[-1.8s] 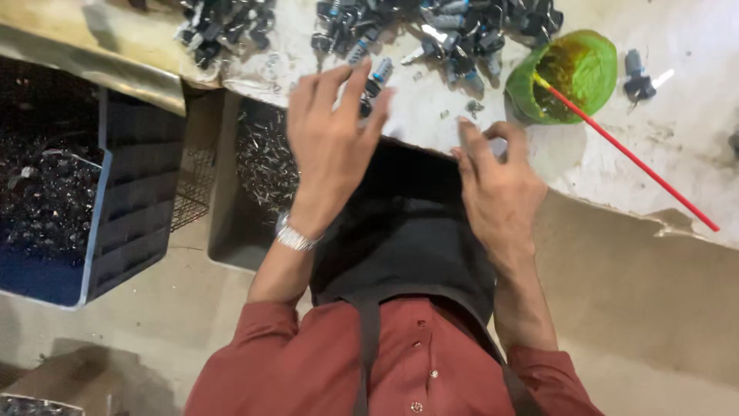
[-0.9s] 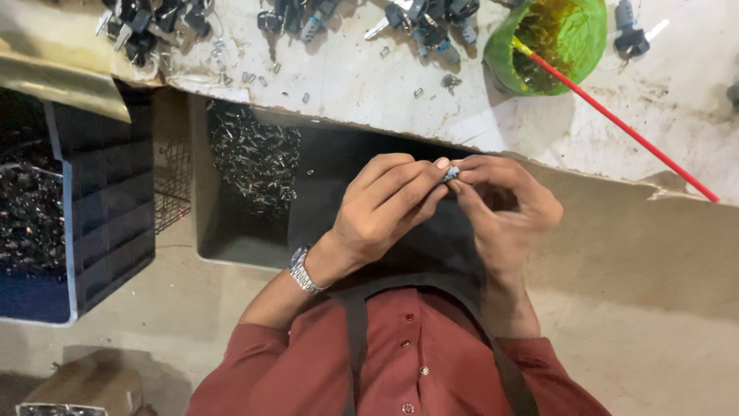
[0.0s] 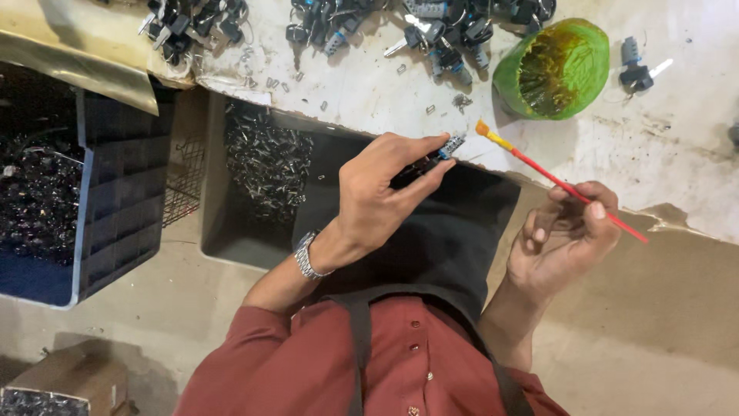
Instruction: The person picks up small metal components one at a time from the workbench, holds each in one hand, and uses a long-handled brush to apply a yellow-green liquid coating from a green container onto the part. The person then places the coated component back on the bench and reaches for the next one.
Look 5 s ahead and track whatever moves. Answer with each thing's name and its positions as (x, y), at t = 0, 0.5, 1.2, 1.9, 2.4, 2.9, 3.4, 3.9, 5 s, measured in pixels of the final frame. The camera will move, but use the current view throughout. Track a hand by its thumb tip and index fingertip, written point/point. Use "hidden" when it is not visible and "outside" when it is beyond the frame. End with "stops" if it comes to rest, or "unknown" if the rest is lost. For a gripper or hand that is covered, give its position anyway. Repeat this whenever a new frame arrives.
red long-handled brush: (561, 183) (611, 165) (604, 145) (604, 145) (604, 145) (601, 146) (550, 187) (602, 148) (600, 148)
lock cylinder with black key: (441, 153) (385, 159) hidden hidden hidden hidden hidden hidden hidden
lock cylinder with black key: hidden hidden (323, 93) (441, 177) (451, 195) (426, 170) (432, 150) (332, 149) hidden
left hand: (443, 167)/(439, 135) (388, 162)/(377, 138) (327, 113)/(313, 94) (432, 189)/(426, 136) (436, 207)/(439, 162) (418, 181)/(423, 155) (428, 163)/(426, 134) (339, 158)/(328, 135) (310, 66)/(299, 55)
right hand: (604, 211)/(582, 197) (630, 181)/(620, 174) (418, 173)/(440, 123) (461, 186)/(466, 181) (466, 194)/(476, 193) (586, 156)/(592, 139) (587, 208)/(568, 191) (634, 177)/(621, 162) (469, 141)/(476, 136)

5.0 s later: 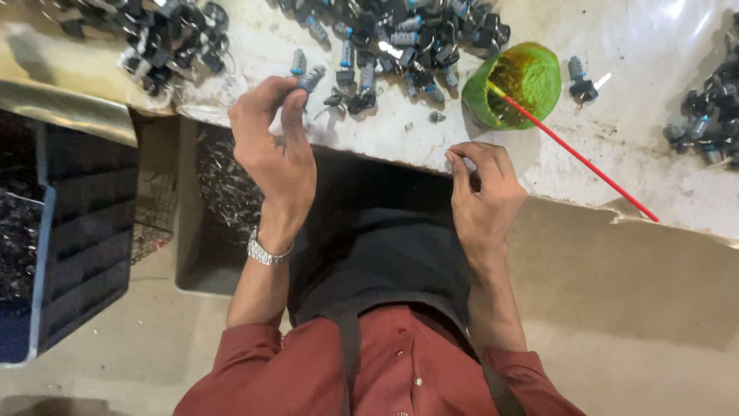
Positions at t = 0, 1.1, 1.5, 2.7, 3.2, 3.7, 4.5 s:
red long-handled brush: (573, 151) (573, 151) (573, 151) (564, 180) (547, 202) (573, 152) (573, 152)
lock cylinder with black key: (307, 82) (404, 165) (433, 189) (413, 165) (426, 164) hidden hidden
lock cylinder with black key: (367, 81) (367, 81) (367, 81) (367, 81) (367, 81) (367, 81) (426, 189)
left hand: (302, 92)/(291, 82) (404, 180)/(402, 147) (431, 203)/(427, 175) (415, 177)/(408, 150) (427, 180)/(419, 153) (358, 149)/(348, 126) (430, 197)/(418, 177)
right hand: (453, 155)/(459, 150) (447, 157)/(450, 147) (451, 189)/(456, 185) (610, 202)/(587, 187) (578, 222)/(570, 207) (490, 167)/(496, 160) (457, 200)/(461, 196)

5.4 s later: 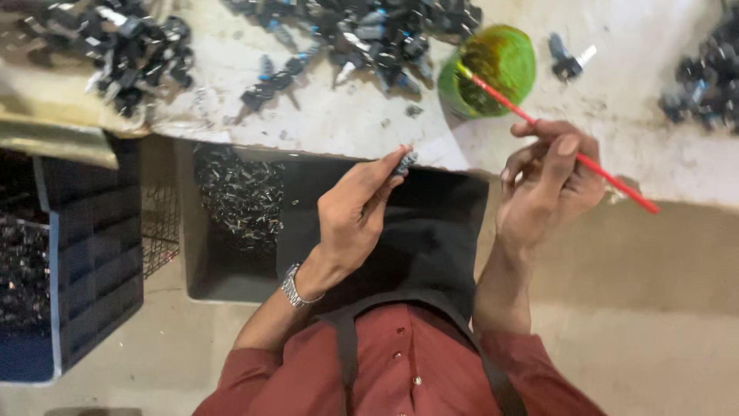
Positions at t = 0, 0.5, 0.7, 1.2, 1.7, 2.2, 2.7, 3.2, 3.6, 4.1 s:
red long-handled brush: (558, 138) (514, 180) (543, 180) (544, 126) (554, 134) (554, 134) (554, 134) (552, 135) (538, 163) (560, 180)
lock cylinder with black key: (266, 73) (266, 73) (266, 73) (266, 73) (230, 120) (387, 165) (411, 189) (398, 174) (382, 161) (385, 166)
left hand: (396, 181)/(398, 150) (404, 175)/(392, 148) (401, 177)/(389, 154) (289, 181)/(274, 158) (246, 122)/(234, 110) (392, 179)/(386, 148) (412, 202)/(403, 179) (400, 186)/(395, 160) (388, 172)/(374, 147) (390, 177)/(375, 156)
right hand: (578, 138)/(546, 138) (558, 195)/(538, 181) (581, 198)/(563, 181) (540, 123)/(537, 115) (410, 152)/(425, 110) (440, 158)/(440, 156) (431, 183)/(438, 177) (551, 148)/(572, 132) (589, 184)/(566, 173) (610, 212)/(590, 185)

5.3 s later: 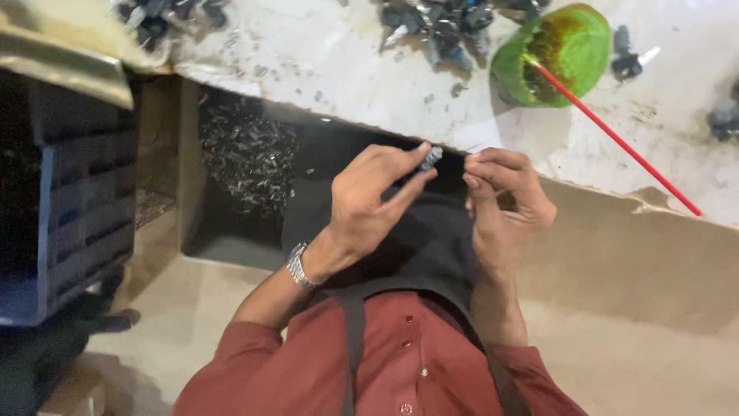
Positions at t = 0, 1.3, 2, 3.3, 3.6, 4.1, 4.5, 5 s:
red long-handled brush: (612, 136) (532, 185) (608, 132) (608, 132) (608, 132) (606, 132) (552, 174) (632, 169)
lock cylinder with black key: hidden hidden hidden (435, 160) (448, 170) (431, 150) (432, 140) (371, 146)
left hand: (428, 174)/(422, 145) (427, 161)/(421, 135) (327, 81)/(334, 58) (435, 173)/(429, 146) (444, 180)/(439, 162) (429, 170)/(431, 139) (430, 156)/(425, 125) (375, 151)/(364, 129)
right hand: (468, 172)/(475, 168) (560, 206)/(545, 192) (534, 139)/(534, 137) (462, 161)/(472, 153) (458, 173)/(468, 164) (606, 150)/(607, 137) (594, 190)/(572, 181) (647, 194)/(636, 178)

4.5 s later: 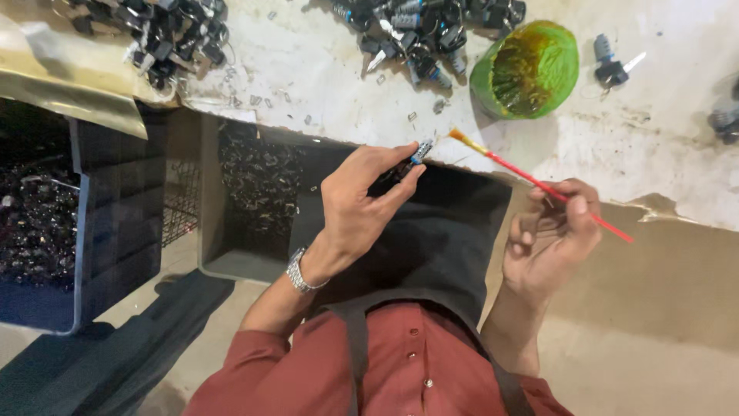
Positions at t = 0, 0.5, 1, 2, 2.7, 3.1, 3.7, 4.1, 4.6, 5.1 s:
red long-handled brush: (540, 185) (623, 177) (591, 138) (591, 138) (614, 159) (531, 196) (589, 141) stops
lock cylinder with black key: (417, 156) (359, 163) hidden hidden hidden hidden hidden hidden hidden hidden
lock cylinder with black key: hidden hidden hidden (444, 186) (418, 164) (418, 165) hidden hidden hidden hidden
lock cylinder with black key: hidden hidden hidden hidden hidden hidden hidden hidden (388, 162) (431, 191)
left hand: (416, 171)/(408, 142) (365, 169)/(351, 148) (264, 2)/outside (435, 202)/(432, 177) (421, 171)/(412, 150) (422, 176)/(413, 151) (343, 69)/(339, 39) (338, 63)/(327, 49) (399, 178)/(405, 144) (409, 185)/(433, 195)
right hand: (589, 200)/(567, 192) (645, 202)/(634, 186) (460, 174)/(470, 159) (455, 190)/(464, 186) (658, 184)/(621, 174) (563, 216)/(552, 200) (519, 155)/(540, 149) (420, 165)/(432, 128) (450, 180)/(453, 174) (449, 191)/(459, 186)

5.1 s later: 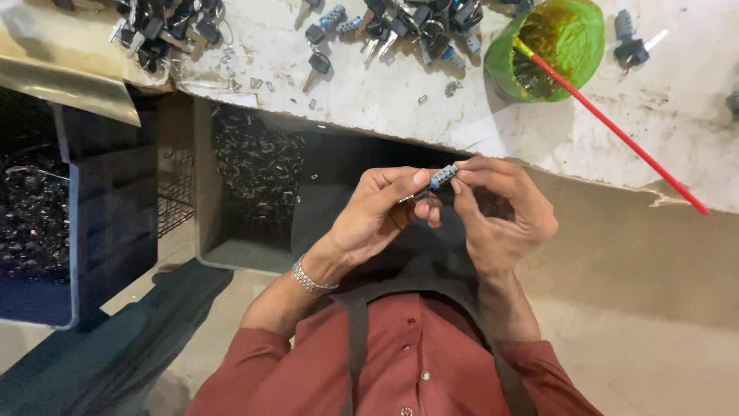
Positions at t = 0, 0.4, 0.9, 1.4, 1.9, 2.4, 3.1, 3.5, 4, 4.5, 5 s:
red long-handled brush: (610, 126) (610, 126) (554, 171) (609, 125) (622, 123) (622, 123) (622, 123) (622, 123) (586, 160) (640, 173) (619, 121)
lock cylinder with black key: (440, 178) (442, 183) (422, 146) (307, 153) hidden hidden hidden hidden hidden hidden hidden
lock cylinder with black key: (328, 21) (328, 21) (328, 21) (328, 21) (319, 33) (397, 133) (438, 169) (446, 173) (417, 147) (396, 156) hidden
left hand: (417, 172)/(441, 182) (423, 180)/(444, 179) (397, 144)/(417, 157) (300, 158)/(303, 150) (315, 43)/(303, 28) (393, 150)/(390, 122) (436, 182)/(430, 158) (433, 184)/(428, 163) (419, 158)/(409, 132) (394, 163)/(382, 139) (321, 7)/outside
right hand: (459, 178)/(470, 173) (511, 153)/(519, 157) (597, 183)/(580, 172) (623, 137)/(617, 128) (441, 138)/(453, 101) (471, 123)/(477, 113) (458, 164)/(466, 158) (462, 167)/(488, 160) (629, 180)/(608, 165) (677, 193)/(642, 175) (485, 153)/(496, 134)

